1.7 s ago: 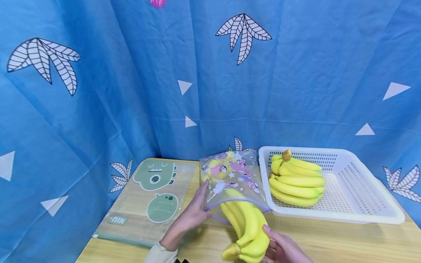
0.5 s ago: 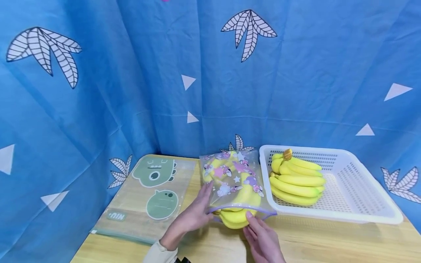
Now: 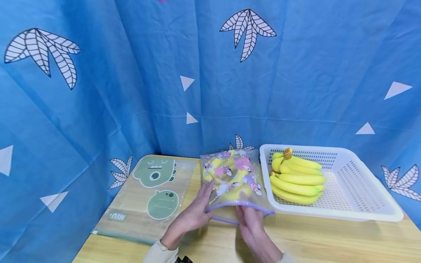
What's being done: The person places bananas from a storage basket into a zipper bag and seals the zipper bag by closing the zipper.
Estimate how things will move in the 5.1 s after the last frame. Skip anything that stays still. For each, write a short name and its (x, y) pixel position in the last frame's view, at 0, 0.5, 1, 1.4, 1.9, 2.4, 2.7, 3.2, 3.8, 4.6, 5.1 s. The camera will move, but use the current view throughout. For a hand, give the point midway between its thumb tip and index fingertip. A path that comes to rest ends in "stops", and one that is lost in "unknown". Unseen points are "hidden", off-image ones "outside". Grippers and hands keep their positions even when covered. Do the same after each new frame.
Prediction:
clear cartoon bag with purple zipper: (234, 183) (231, 179) (231, 179) (230, 181) (231, 181) (231, 181) (230, 181) (228, 182) (228, 183) (224, 182) (227, 182)
bunch of yellow bananas: (236, 190) (230, 184) (229, 185) (229, 187) (229, 187) (229, 187) (229, 187) (224, 188) (225, 189) (220, 189) (225, 189)
left hand: (208, 199) (207, 193) (200, 203) (198, 205) (195, 204) (195, 202) (192, 202) (187, 200) (192, 202) (197, 201) (202, 199)
right hand: (239, 194) (234, 193) (228, 206) (206, 226) (194, 216) (193, 214) (195, 213) (205, 214) (215, 216) (222, 212) (229, 213)

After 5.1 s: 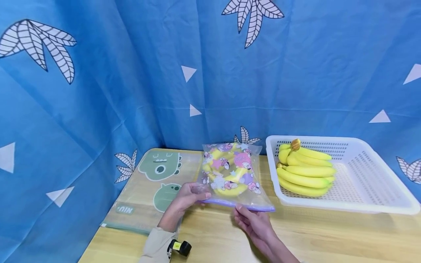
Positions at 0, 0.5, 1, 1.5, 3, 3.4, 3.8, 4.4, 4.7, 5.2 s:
left hand: (208, 193) (218, 189) (223, 195) (224, 197) (225, 195) (224, 193) (217, 192) (219, 193) (217, 191) (198, 193)
right hand: (235, 207) (240, 201) (237, 203) (235, 204) (237, 205) (232, 202) (242, 204) (262, 208) (266, 207) (279, 217)

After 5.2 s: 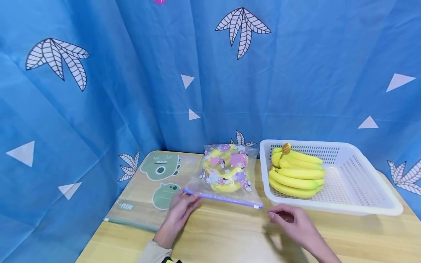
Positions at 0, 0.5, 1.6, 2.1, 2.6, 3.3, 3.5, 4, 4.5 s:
green dinosaur zipper bag: (157, 188) (157, 188) (156, 187) (160, 178) (171, 178) (170, 167) (183, 161) (208, 164) (209, 172)
left hand: (193, 192) (171, 211) (157, 213) (133, 187) (155, 186) (157, 166) (175, 158) (226, 166) (233, 173)
right hand: (266, 215) (295, 202) (296, 202) (297, 202) (298, 201) (291, 200) (291, 200) (290, 200) (286, 199)

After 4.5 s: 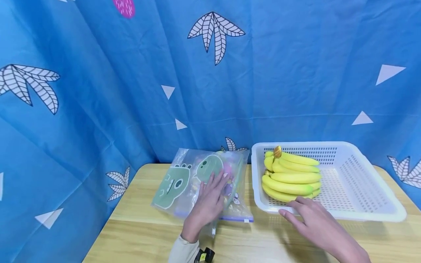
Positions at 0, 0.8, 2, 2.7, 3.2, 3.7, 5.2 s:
green dinosaur zipper bag: (196, 184) (198, 183) (185, 184) (195, 180) (191, 183) (190, 183) (185, 179)
bunch of yellow bananas: (291, 164) (291, 164) (291, 164) (291, 164) (291, 164) (286, 165) (235, 187)
left hand: (222, 184) (210, 173) (163, 164) (175, 164) (188, 167) (192, 166) (194, 169)
right hand: (279, 210) (223, 193) (214, 202) (217, 201) (263, 153) (272, 151) (258, 173)

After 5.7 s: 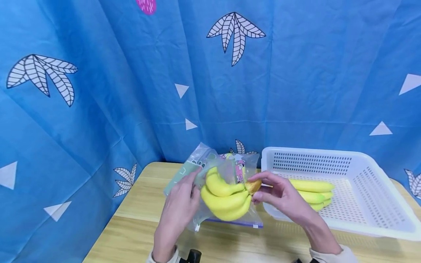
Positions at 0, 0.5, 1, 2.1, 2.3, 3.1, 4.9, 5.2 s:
green dinosaur zipper bag: (200, 180) (202, 176) (184, 179) (180, 177) (179, 177) stops
bunch of yellow bananas: (227, 195) (211, 181) (187, 187) (177, 182) (176, 179) (173, 170) (164, 172) (164, 172)
bunch of yellow bananas: (308, 195) (308, 195) (308, 195) (308, 195) (308, 195) (308, 195) (305, 191) (295, 175)
left hand: (195, 177) (187, 182) (164, 175) (151, 193) (156, 190) (158, 187) (162, 185) (161, 184)
right hand: (250, 189) (225, 178) (195, 190) (179, 188) (176, 186) (176, 186) (292, 185) (292, 175)

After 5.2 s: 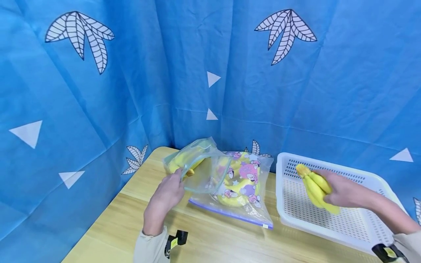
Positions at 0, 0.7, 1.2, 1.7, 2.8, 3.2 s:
bunch of yellow bananas: (318, 189) (290, 181) (224, 184) (205, 180) (205, 179) (203, 173)
right hand: (315, 188) (300, 180) (241, 183) (209, 178) (216, 174) (213, 164)

